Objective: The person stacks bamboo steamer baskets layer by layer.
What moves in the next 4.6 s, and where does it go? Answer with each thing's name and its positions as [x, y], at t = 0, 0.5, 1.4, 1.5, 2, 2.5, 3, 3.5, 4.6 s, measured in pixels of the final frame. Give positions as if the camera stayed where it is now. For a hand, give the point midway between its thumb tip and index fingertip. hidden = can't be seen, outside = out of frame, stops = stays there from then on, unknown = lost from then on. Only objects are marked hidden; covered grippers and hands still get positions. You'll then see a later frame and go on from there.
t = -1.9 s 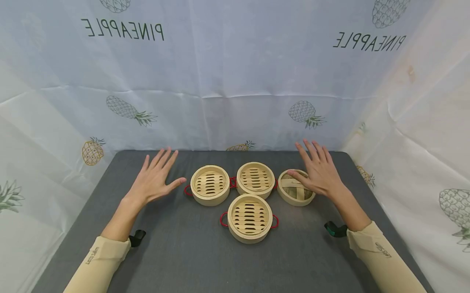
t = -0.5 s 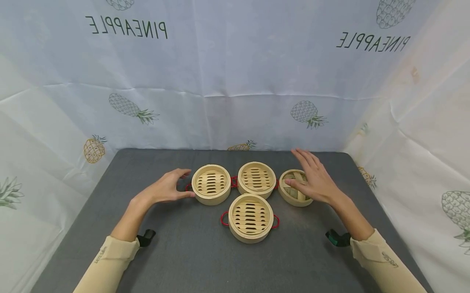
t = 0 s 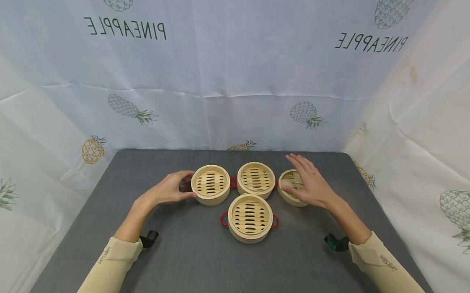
right hand: [286, 172] [280, 180] [273, 196] [273, 198] [269, 209] [265, 212] [263, 216] [259, 218] [250, 221]

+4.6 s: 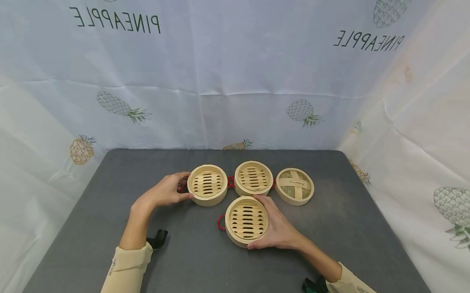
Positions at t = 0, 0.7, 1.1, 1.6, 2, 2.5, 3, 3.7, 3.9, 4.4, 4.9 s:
bamboo steamer basket with red handles: [247, 221] [241, 212] [234, 202] [228, 190] [224, 183] [218, 179] [212, 176] [208, 175] stops
right hand: [249, 222] [243, 213] [237, 202] [231, 190] [227, 183] [220, 177] [214, 173] [209, 172] stops

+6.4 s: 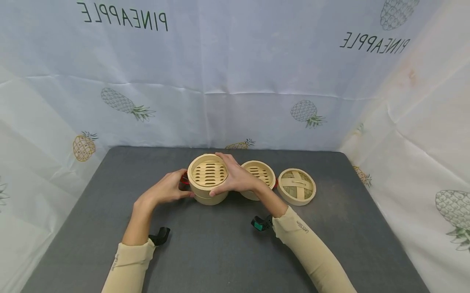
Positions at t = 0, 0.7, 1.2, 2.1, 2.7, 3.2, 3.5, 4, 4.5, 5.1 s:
right hand: [211, 172] [209, 173] [216, 173] [240, 168] [255, 167] [256, 173] stops

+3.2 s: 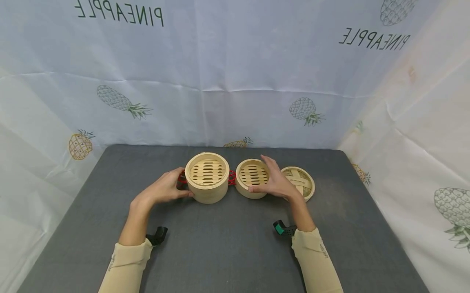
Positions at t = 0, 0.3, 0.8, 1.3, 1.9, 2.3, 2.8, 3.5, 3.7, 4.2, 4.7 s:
bamboo steamer basket with red handles: [253, 178] [254, 178] [254, 178] [254, 178] [254, 178] [255, 177] [259, 176] [267, 172] [269, 170] [266, 167] [258, 162]
right hand: [254, 172] [253, 173] [252, 175] [253, 175] [253, 175] [254, 173] [258, 172] [266, 170] [268, 168] [266, 165] [258, 159]

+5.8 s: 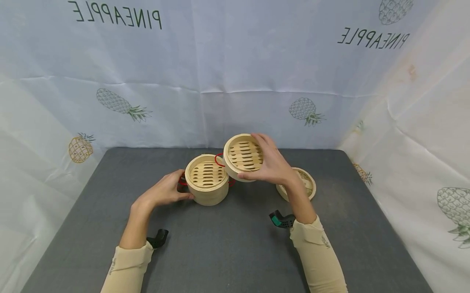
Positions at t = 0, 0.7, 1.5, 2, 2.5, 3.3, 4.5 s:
bamboo steamer basket with red handles: [245, 157] [233, 155] [220, 158] [216, 159] [211, 160] [204, 164] [204, 166]
right hand: [244, 154] [232, 151] [218, 153] [214, 156] [211, 156] [203, 160] [202, 161]

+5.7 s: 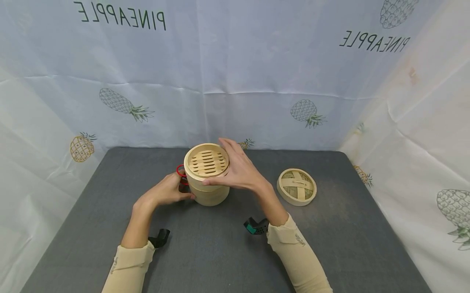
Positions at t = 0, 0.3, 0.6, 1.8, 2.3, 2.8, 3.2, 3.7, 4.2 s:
right hand: [208, 159] [213, 158] [224, 158] [264, 160] [279, 160] [290, 168] [294, 176] [295, 178] [295, 181]

